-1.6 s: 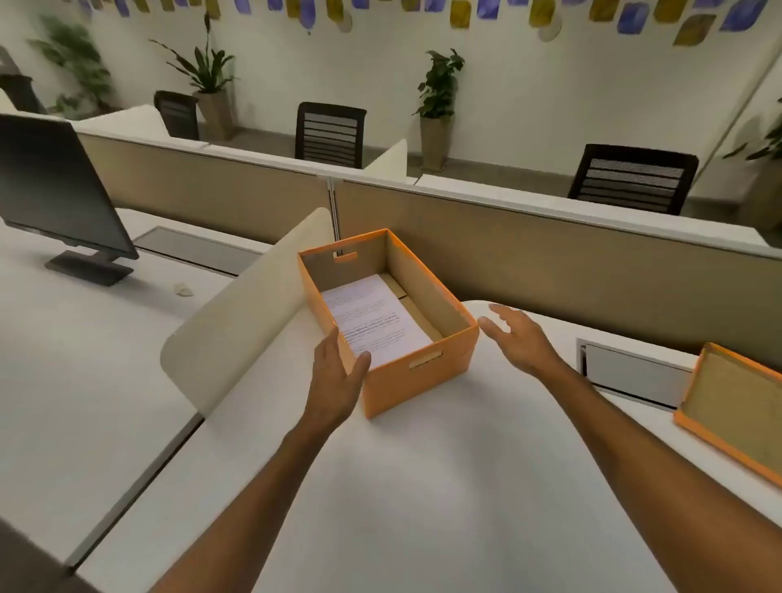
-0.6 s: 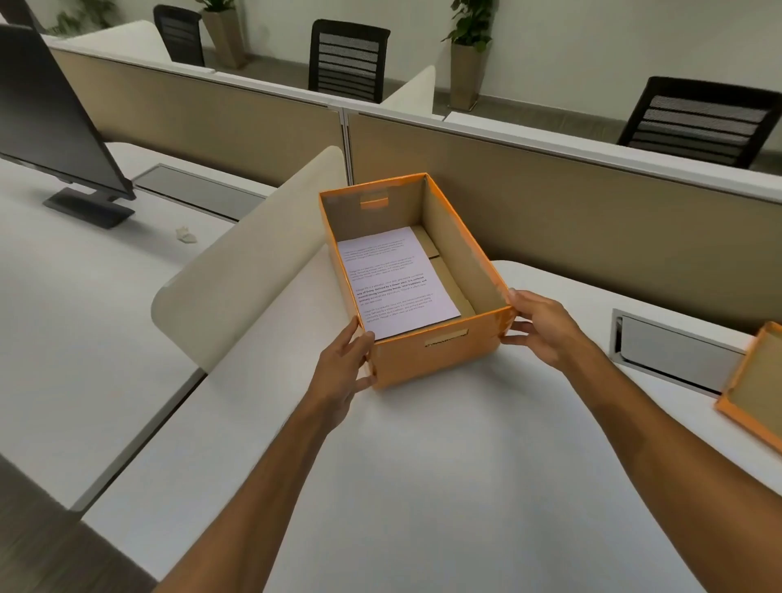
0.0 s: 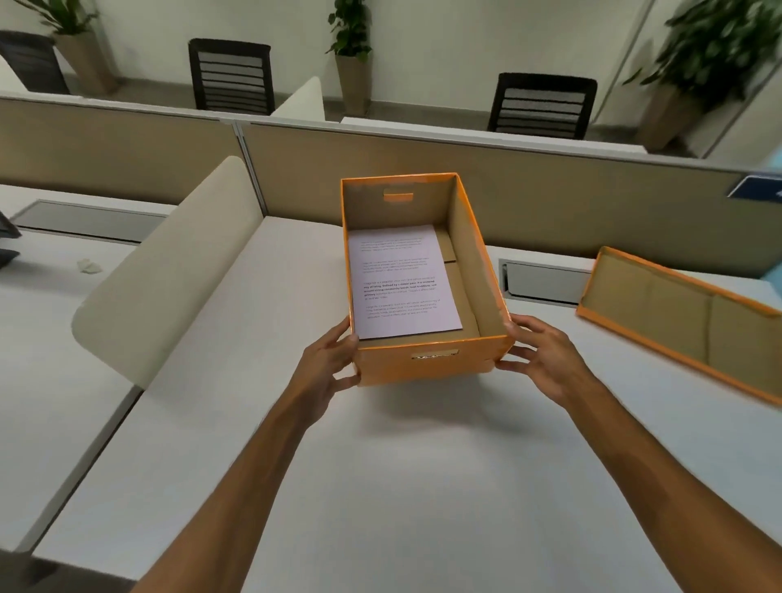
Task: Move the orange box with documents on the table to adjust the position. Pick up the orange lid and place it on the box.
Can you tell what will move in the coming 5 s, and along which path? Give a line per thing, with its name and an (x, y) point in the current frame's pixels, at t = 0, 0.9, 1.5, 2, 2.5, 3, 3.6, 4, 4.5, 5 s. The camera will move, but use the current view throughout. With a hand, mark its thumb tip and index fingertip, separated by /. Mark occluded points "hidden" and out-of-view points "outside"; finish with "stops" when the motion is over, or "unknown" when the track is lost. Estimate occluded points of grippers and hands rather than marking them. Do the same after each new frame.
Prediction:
orange cardboard box with documents: (420, 281) (550, 424) (544, 454) (515, 427) stops
glossy orange box lid: (684, 320) (684, 320) (684, 320) (684, 320) (684, 320) (684, 320) (684, 320) (678, 321) (676, 314) (719, 281)
left hand: (361, 336)/(357, 317) (480, 509)/(481, 475) (506, 564)/(483, 518) (493, 547)/(456, 490) (654, 546)/(629, 479) outside (767, 390)/(710, 373) (726, 364)/(710, 367) (721, 345)/(717, 345) outside
right hand: (505, 323)/(501, 317) (724, 572)/(705, 544) outside/(702, 588) outside/(707, 581) outside outside outside outside outside outside

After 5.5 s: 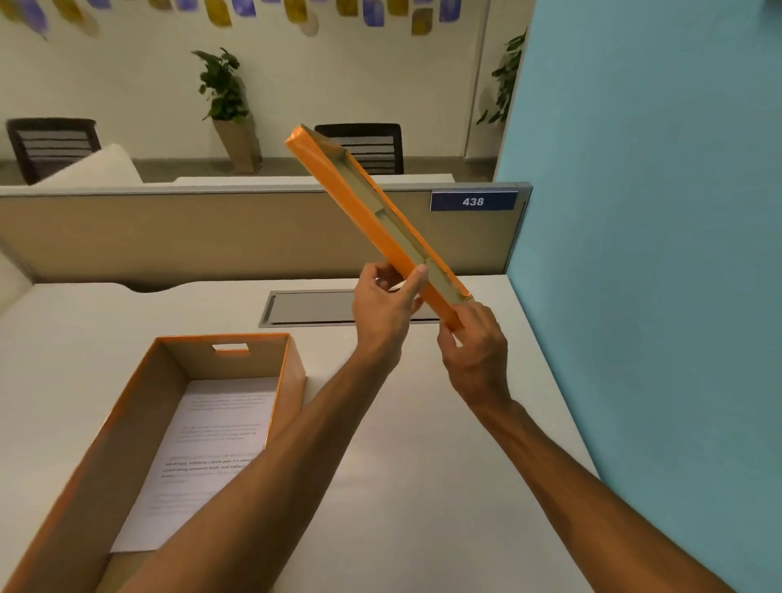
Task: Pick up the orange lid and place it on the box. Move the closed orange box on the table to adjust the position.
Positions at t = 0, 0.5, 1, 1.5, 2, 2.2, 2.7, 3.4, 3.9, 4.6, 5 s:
glossy orange box lid: (379, 224) (386, 244) (295, 278) (220, 370) (202, 428) (201, 439) (200, 453) (203, 456) (203, 455) (206, 456) (210, 457)
left hand: (423, 267)/(403, 265) (335, 301)/(315, 290) (157, 336)/(169, 329) (24, 419)/(62, 410) (18, 492)/(55, 487) (19, 508)/(51, 499) (17, 530)/(42, 514) (24, 539)/(52, 516) (32, 534)/(49, 483) (58, 493)/(74, 464) (72, 482)/(78, 452)
right hand: (437, 321)/(451, 308) (439, 301)/(448, 293) (338, 332)/(357, 312) (254, 426)/(275, 407) (227, 490)/(257, 464) (231, 500)/(258, 475) (230, 516)/(245, 501) (228, 528)/(251, 503) (230, 527)/(254, 501) (218, 486)/(254, 449) (228, 469)/(266, 431)

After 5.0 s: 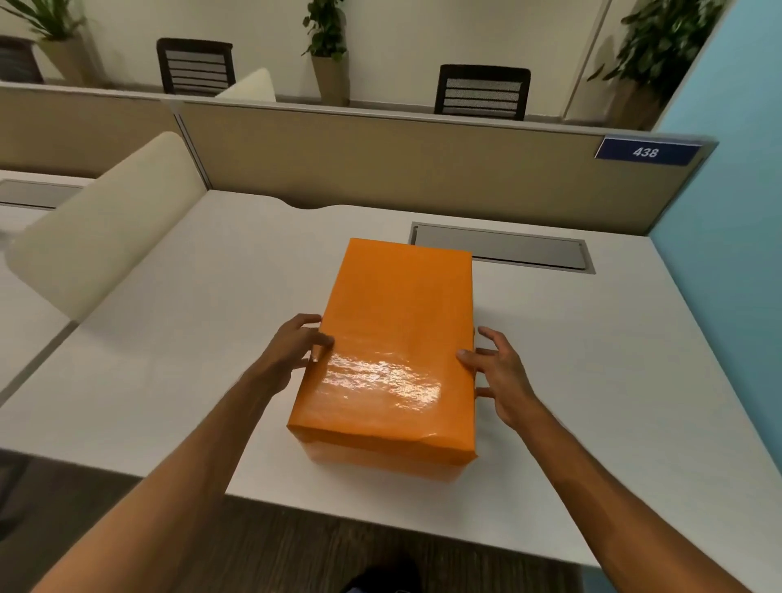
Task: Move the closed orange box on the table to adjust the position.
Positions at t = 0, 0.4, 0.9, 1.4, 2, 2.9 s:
orange cardboard box with documents: (382, 459) (382, 459) (382, 459) (378, 454) (270, 386) (167, 264)
glossy orange box lid: (396, 346) (396, 346) (398, 345) (390, 343) (283, 284) (192, 199)
left hand: (334, 333)/(325, 315) (345, 285)/(338, 270) (334, 305)/(331, 289) (325, 334)/(323, 317) (217, 283)/(217, 270) (143, 192)/(148, 187)
right hand: (457, 346)/(475, 325) (454, 300)/(469, 281) (463, 319)/(482, 302) (450, 358)/(462, 337) (335, 290)/(355, 273) (226, 203)/(252, 201)

